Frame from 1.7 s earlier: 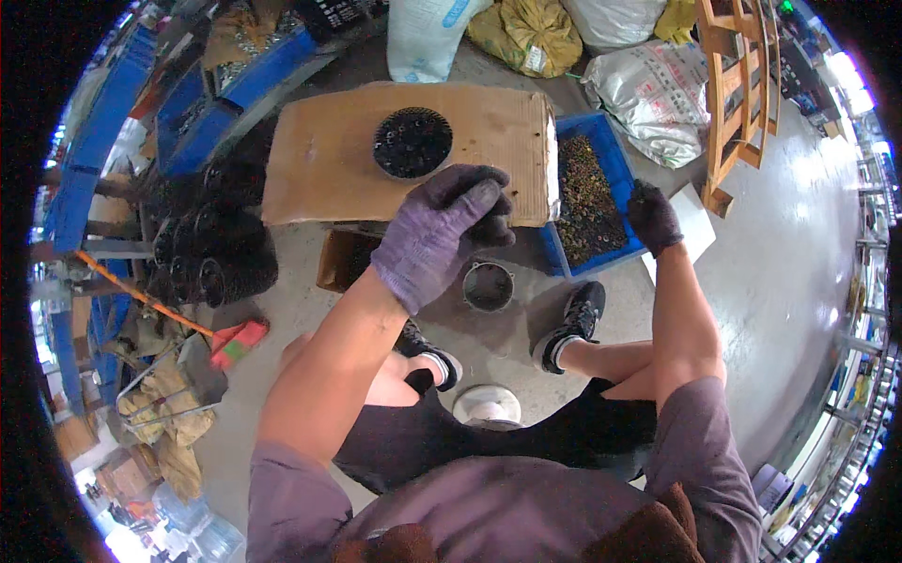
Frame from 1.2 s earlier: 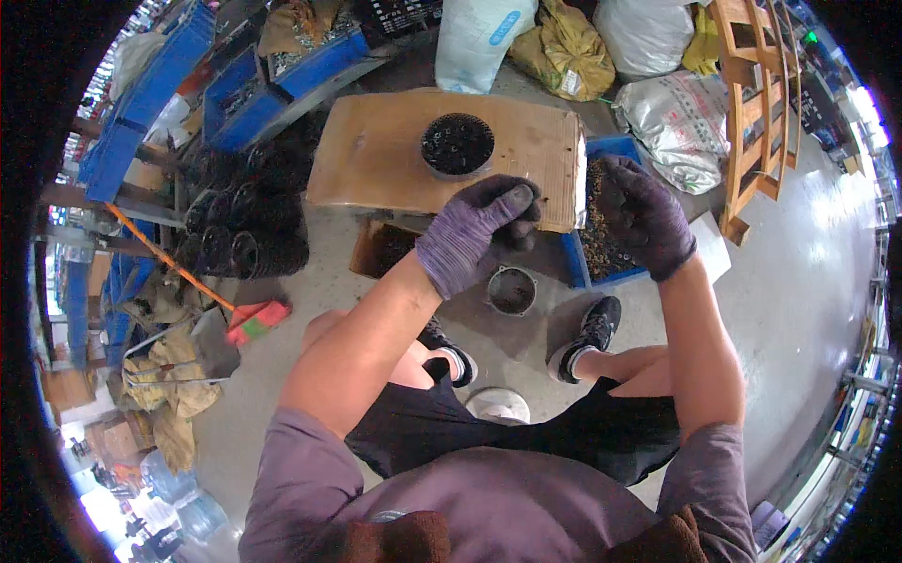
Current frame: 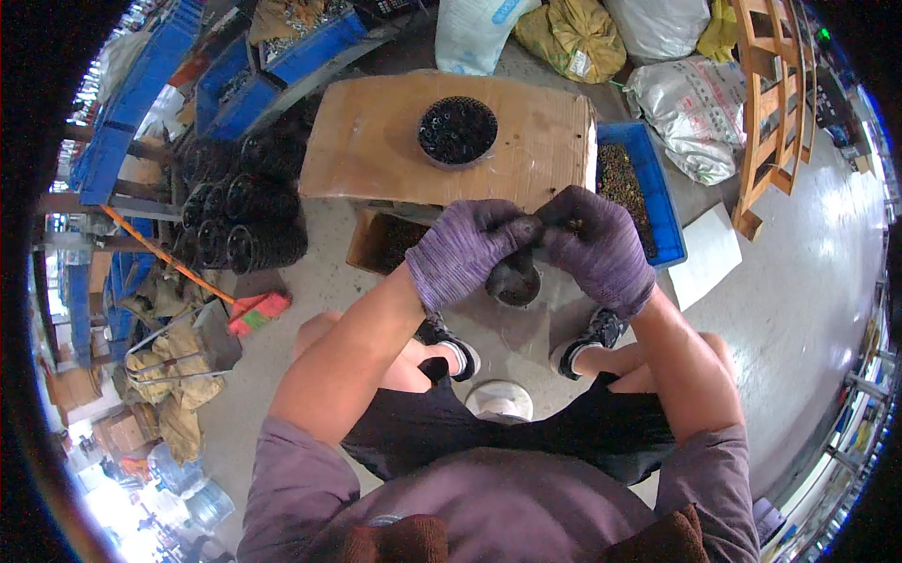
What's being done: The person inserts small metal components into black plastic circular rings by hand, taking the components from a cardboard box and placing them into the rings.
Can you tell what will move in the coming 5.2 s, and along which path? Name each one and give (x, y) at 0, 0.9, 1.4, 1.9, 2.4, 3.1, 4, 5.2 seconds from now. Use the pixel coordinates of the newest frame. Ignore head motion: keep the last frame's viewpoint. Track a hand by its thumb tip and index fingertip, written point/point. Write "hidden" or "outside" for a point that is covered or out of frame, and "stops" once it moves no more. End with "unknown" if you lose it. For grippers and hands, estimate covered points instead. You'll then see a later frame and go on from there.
handful of small brass inserts: (575, 224) hidden hidden (576, 214) (561, 238) (563, 243) hidden hidden
left hand: (540, 229)/(528, 234) (547, 237)/(542, 231) (536, 211)/(541, 213) (528, 206)/(526, 206) (519, 200)/(520, 200) (526, 201)/(527, 205) (538, 216)/(529, 208) (502, 218)/(518, 210)
right hand: (545, 235)/(545, 223) (565, 213)/(550, 208) (558, 212)/(548, 209) (566, 224)/(558, 205) (570, 205)/(550, 194) (564, 206)/(549, 202) (554, 213)/(548, 208) (565, 241)/(558, 243)

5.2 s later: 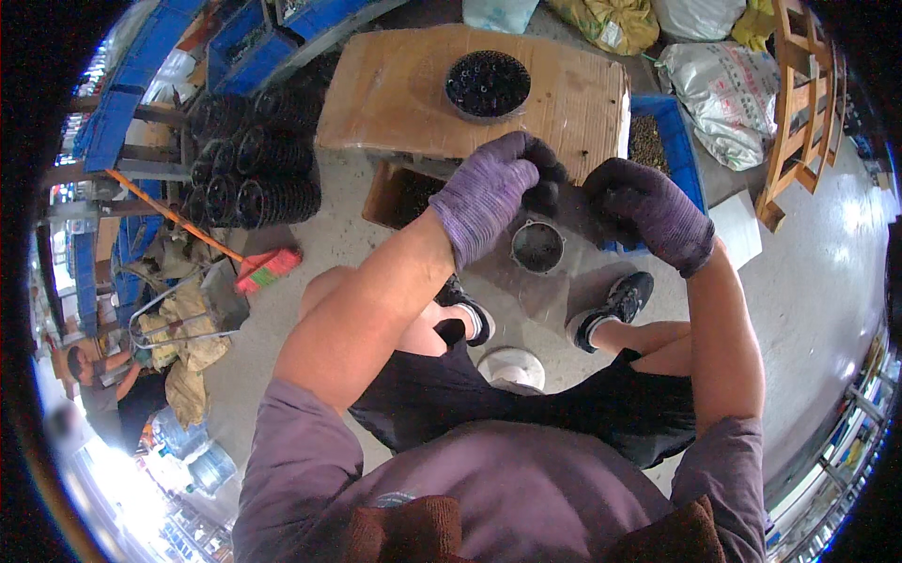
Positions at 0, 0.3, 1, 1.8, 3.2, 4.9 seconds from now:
left hand: (537, 173)/(554, 167) (549, 162)/(569, 156) (565, 171)/(578, 156) (567, 173)/(576, 165) (577, 180)/(577, 156) (574, 166)/(576, 155)
right hand: (601, 203)/(592, 206) (618, 179)/(599, 177) (622, 168)/(608, 165) (605, 186)/(598, 180) (594, 172)/(590, 162) (565, 207)/(578, 184)

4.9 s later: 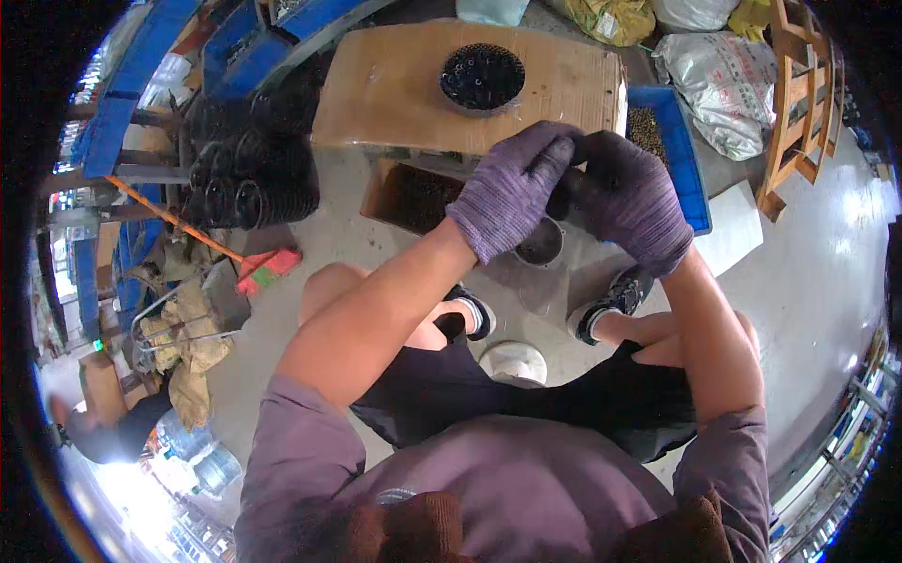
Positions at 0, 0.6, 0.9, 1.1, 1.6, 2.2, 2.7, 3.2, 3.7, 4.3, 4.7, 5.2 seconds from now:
left hand: (568, 150)/(570, 140) (571, 145)/(572, 156) (568, 149)/(578, 157) (559, 145)/(576, 151) (559, 144)/(561, 150) (560, 147)/(564, 150) (564, 152)/(561, 161) (573, 156)/(571, 139) (579, 181)/(576, 156) (549, 167)/(574, 144) (552, 173)/(577, 139) (566, 147)/(572, 152)
right hand: (560, 191)/(573, 169) (582, 168)/(587, 153) (596, 153)/(587, 147) (588, 162)/(585, 145) (612, 168)/(615, 168) (596, 154)/(585, 142) (592, 159)/(582, 150) (592, 146)/(589, 140) (596, 163)/(593, 159) (581, 190)/(578, 165) (555, 197)/(552, 161) (577, 167)/(579, 142)

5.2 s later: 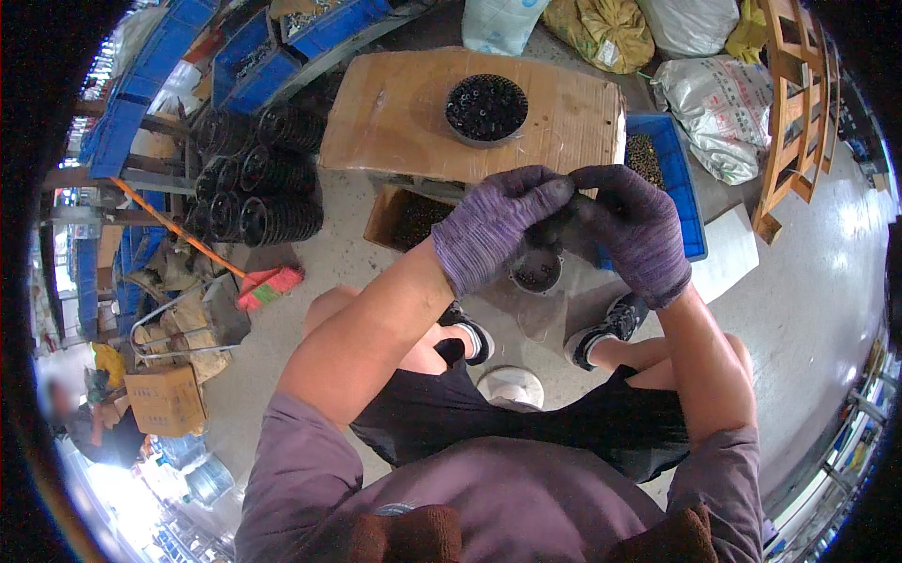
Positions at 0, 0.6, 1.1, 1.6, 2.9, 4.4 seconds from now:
left hand: (568, 190)/(573, 192) (574, 208)/(582, 214) (541, 186)/(562, 192) (562, 191)/(565, 192) (564, 194)/(563, 194) (584, 226)/(583, 188)
right hand: (578, 208)/(579, 184) (595, 203)/(588, 197) (592, 201)/(585, 197) (593, 198)/(586, 195) (603, 193)/(587, 185) (592, 199)/(590, 187)

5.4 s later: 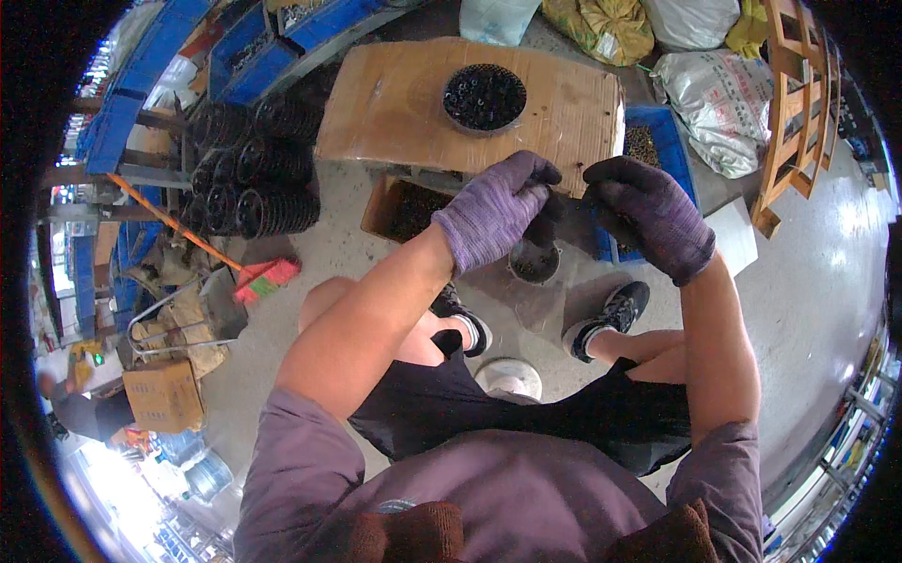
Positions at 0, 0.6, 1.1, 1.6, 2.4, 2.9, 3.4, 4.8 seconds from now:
left hand: (545, 191)/(553, 181) (553, 185)/(553, 173) (564, 189)/(555, 180) (569, 193)/(568, 185) (572, 208)/(576, 177) (512, 145)/(509, 120) (409, 121)/(411, 108) (521, 116)/(519, 97)
right hand: (603, 195)/(591, 185) (605, 194)/(595, 186) (601, 195)/(592, 187) (589, 199)/(585, 190) (596, 185)/(596, 175) (552, 248)/(551, 251) (495, 310)/(497, 298) (594, 211)/(566, 225)

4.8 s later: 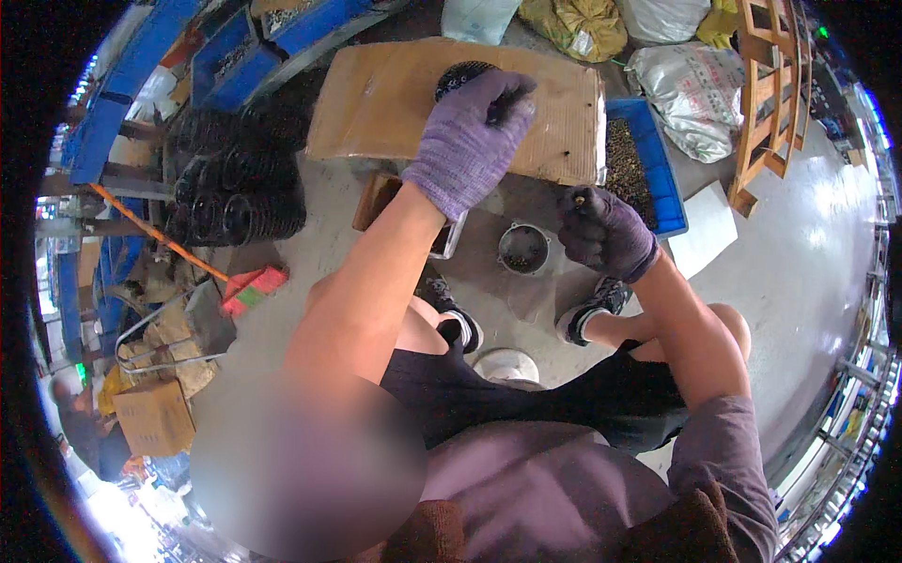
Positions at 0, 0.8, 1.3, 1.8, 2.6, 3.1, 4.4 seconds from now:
left hand: (528, 103)/(525, 87) (481, 72)/(481, 61) (459, 74)/(457, 59) (466, 98)/(458, 82) (468, 83)/(449, 81) (462, 99)/(452, 80) (443, 65)/(456, 73)
right hand: (595, 188)/(568, 204) (566, 206)/(559, 208) (634, 141)/(611, 141) (658, 148)/(636, 151) (661, 148)/(638, 148) (659, 144)/(637, 147) (643, 142)/(620, 147)

